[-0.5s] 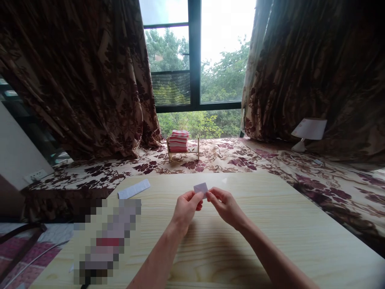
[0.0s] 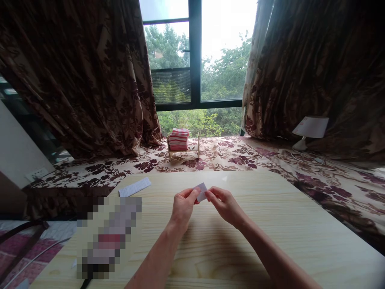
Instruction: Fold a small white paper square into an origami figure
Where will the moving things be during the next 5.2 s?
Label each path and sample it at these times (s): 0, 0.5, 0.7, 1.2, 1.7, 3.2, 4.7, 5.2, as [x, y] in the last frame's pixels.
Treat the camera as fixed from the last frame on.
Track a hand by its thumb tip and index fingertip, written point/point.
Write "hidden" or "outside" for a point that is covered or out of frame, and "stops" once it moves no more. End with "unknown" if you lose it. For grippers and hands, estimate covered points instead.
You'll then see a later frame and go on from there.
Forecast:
left hand: [202, 188]/[205, 191] [203, 191]/[204, 196] [202, 191]/[202, 196] [199, 188]/[200, 195] [201, 190]/[202, 196] [202, 190]/[203, 194] [198, 192]/[197, 200] [197, 189]/[198, 196]
right hand: [206, 191]/[208, 202] [207, 190]/[211, 202] [209, 190]/[212, 200] [211, 186]/[215, 198] [209, 187]/[211, 198] [214, 182]/[210, 192] [207, 190]/[208, 198] [212, 188]/[213, 197]

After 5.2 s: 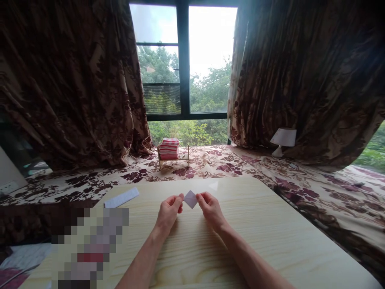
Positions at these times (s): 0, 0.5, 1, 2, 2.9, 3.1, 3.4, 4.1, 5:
small white folded paper: [191, 199] [188, 199] [187, 201] [187, 203] [188, 203] [188, 203] [189, 204] [189, 203] [183, 207]
left hand: [183, 196]/[184, 202] [185, 196]/[184, 204] [182, 200]/[183, 203] [186, 203]/[187, 203] [188, 210]/[194, 210] [188, 210]/[193, 213] [187, 209]/[193, 211] [186, 205]/[188, 198] [184, 202]/[186, 201]
right hand: [197, 194]/[198, 203] [193, 196]/[195, 207] [191, 199]/[190, 205] [193, 197]/[192, 203] [189, 206]/[186, 199] [190, 205]/[187, 200] [192, 199]/[189, 198] [193, 196]/[189, 202] [186, 207]/[183, 205]

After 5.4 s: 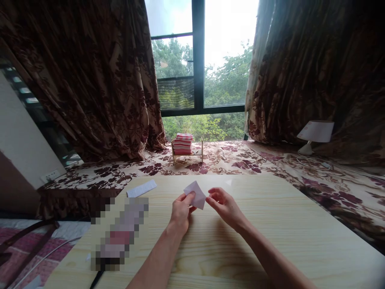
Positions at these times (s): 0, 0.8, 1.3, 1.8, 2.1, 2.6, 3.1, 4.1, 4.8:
small white folded paper: [196, 195] [198, 196] [204, 203] [203, 202] [207, 204] [206, 202] [204, 206] [205, 208] [205, 209]
left hand: [196, 192]/[196, 192] [203, 199]/[203, 197] [200, 201]/[203, 190] [201, 198]/[203, 196] [204, 202]/[205, 197] [201, 199]/[203, 199] [203, 196]/[204, 198] [205, 198]/[207, 196] [205, 197]/[208, 197]
right hand: [206, 199]/[207, 195] [209, 199]/[207, 198] [213, 205]/[208, 204] [215, 200]/[209, 198] [213, 198]/[209, 199] [207, 202]/[207, 185] [207, 201]/[204, 201] [208, 198]/[206, 198] [207, 200]/[207, 202]

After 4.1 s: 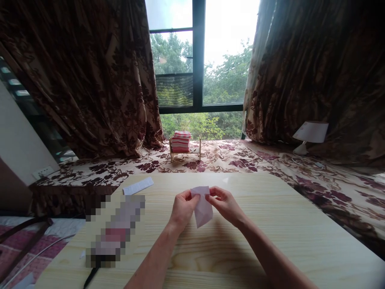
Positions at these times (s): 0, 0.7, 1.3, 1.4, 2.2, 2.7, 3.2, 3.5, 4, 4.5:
small white folded paper: [202, 206] [202, 206] [203, 212] [204, 214] [205, 215] [204, 219] [207, 222] [208, 220] [205, 216] [204, 216]
left hand: [202, 195]/[204, 193] [202, 195]/[205, 195] [200, 201]/[201, 206] [197, 204]/[198, 209] [199, 209]/[200, 212] [197, 215]/[199, 213] [199, 216]/[203, 214] [203, 214]/[204, 215] [196, 211]/[198, 215] [197, 212]/[197, 216]
right hand: [205, 196]/[203, 196] [204, 197]/[205, 199] [207, 199]/[208, 204] [208, 202]/[209, 207] [209, 206]/[201, 197] [210, 208]/[202, 210] [209, 209]/[204, 211] [210, 207]/[205, 203] [209, 209]/[215, 214] [210, 211]/[208, 211]

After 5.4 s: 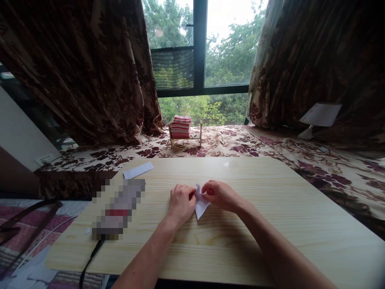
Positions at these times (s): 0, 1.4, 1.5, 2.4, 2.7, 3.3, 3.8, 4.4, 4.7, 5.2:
right hand: [206, 195]/[203, 196] [208, 197]/[204, 197] [208, 197]/[204, 197] [207, 194]/[205, 197] [207, 194]/[206, 195] [207, 196]/[201, 194] [208, 199]/[203, 196] [212, 200]/[207, 200] [214, 201]/[209, 200] [215, 197]/[207, 196]

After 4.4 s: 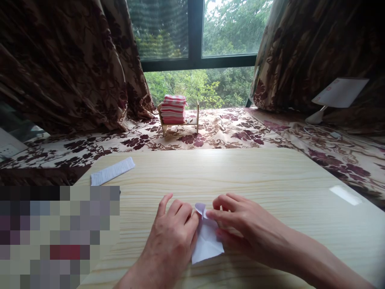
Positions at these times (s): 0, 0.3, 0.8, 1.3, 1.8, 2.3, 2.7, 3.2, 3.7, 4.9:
small white folded paper: [206, 236] [207, 236] [204, 233] [201, 235] [200, 231] [201, 229] [199, 226] [198, 226] [198, 227] [196, 238]
left hand: [194, 221]/[199, 224] [196, 222]/[203, 225] [199, 224]/[201, 221] [196, 223]/[192, 224] [196, 224]/[191, 222] [187, 216]/[188, 223] [186, 214]/[186, 222] [186, 213]/[186, 222] [188, 212]/[187, 223] [190, 213]/[185, 226]
right hand: [219, 231]/[211, 229] [222, 232]/[214, 229] [223, 225]/[210, 222] [203, 209]/[194, 209] [195, 203]/[195, 206] [195, 202]/[196, 207] [196, 196]/[197, 199] [206, 213]/[214, 221] [204, 212]/[216, 224] [201, 218]/[201, 227]

